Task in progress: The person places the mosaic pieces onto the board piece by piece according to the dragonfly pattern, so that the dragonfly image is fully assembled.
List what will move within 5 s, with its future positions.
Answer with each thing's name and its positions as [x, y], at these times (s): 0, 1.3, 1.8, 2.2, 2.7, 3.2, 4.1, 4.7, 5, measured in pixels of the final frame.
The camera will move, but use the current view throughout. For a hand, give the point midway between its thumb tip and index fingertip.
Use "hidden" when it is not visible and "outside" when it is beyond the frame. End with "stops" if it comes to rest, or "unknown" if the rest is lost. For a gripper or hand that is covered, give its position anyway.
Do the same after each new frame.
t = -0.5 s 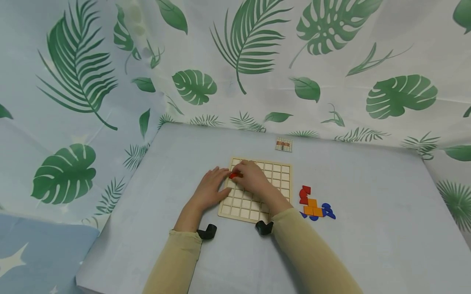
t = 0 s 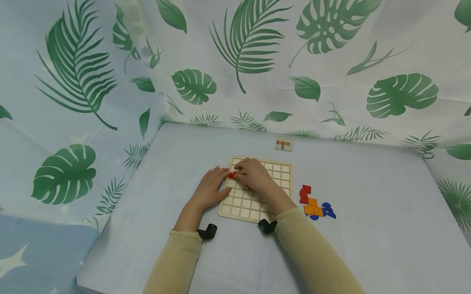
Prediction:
right hand: [243, 172] [322, 175] [327, 188] [326, 195] [321, 199] [321, 195] [322, 197] [323, 196] [325, 195]

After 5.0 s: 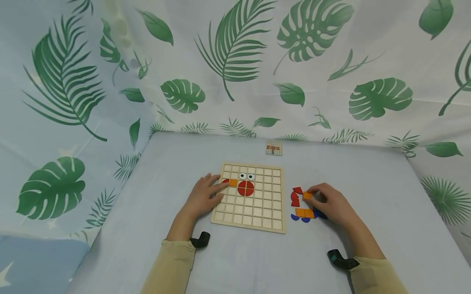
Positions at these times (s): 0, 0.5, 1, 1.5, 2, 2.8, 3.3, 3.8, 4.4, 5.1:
orange square tile: [308, 196] [289, 188] [259, 184] [241, 186] [233, 189] stops
right hand: [314, 196] [296, 189] [266, 184] [249, 186] [239, 188] [239, 189] [239, 189] [243, 182] [288, 175] [311, 188]

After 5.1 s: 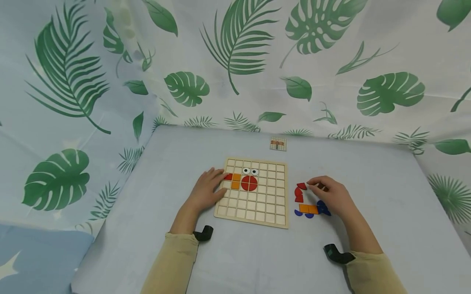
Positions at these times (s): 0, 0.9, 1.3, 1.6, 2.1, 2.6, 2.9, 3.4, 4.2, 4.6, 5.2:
red quarter-circle piece: [302, 186] [303, 189] [304, 190] [304, 190] [305, 190] [306, 189] [304, 184] [270, 178] [232, 179] [228, 183] [227, 185]
right hand: [316, 185] [312, 188] [312, 190] [313, 191] [313, 191] [313, 190] [311, 186] [277, 179] [238, 180] [235, 182] [235, 183]

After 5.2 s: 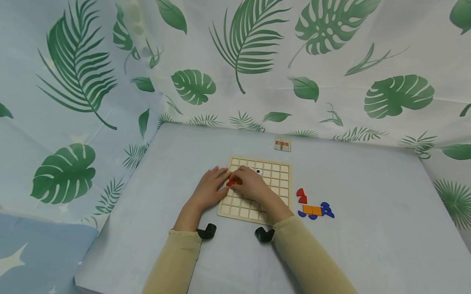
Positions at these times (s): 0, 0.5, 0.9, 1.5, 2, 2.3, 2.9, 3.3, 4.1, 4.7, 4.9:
right hand: [239, 183] [239, 182] [244, 177] [296, 171] [321, 186] [330, 196] [326, 209] [325, 211] [325, 207] stops

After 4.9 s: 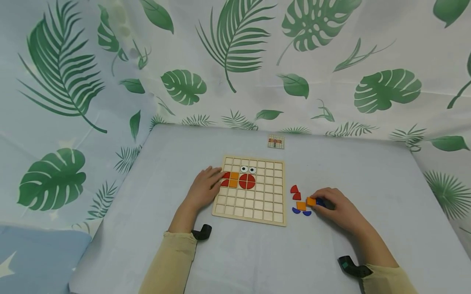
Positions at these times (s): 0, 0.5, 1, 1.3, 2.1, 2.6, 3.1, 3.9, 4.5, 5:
orange square tile: [311, 202] [311, 202] [311, 200] [305, 194] [273, 178] [263, 177] stops
right hand: [318, 202] [318, 202] [318, 201] [313, 195] [281, 178] [271, 177] [269, 178] [268, 178] [275, 173] [298, 177]

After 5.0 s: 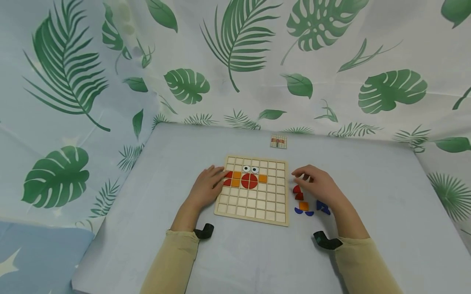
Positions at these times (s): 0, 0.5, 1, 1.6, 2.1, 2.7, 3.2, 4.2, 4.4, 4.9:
orange square tile: [304, 206] [304, 206] [304, 206] [303, 206] [303, 205] [304, 203] [304, 203] [298, 190] [291, 185] [271, 179]
right hand: [301, 178] [315, 193] [315, 201] [313, 205] [312, 206] [311, 204] [312, 204] [305, 190] [296, 186] [278, 180]

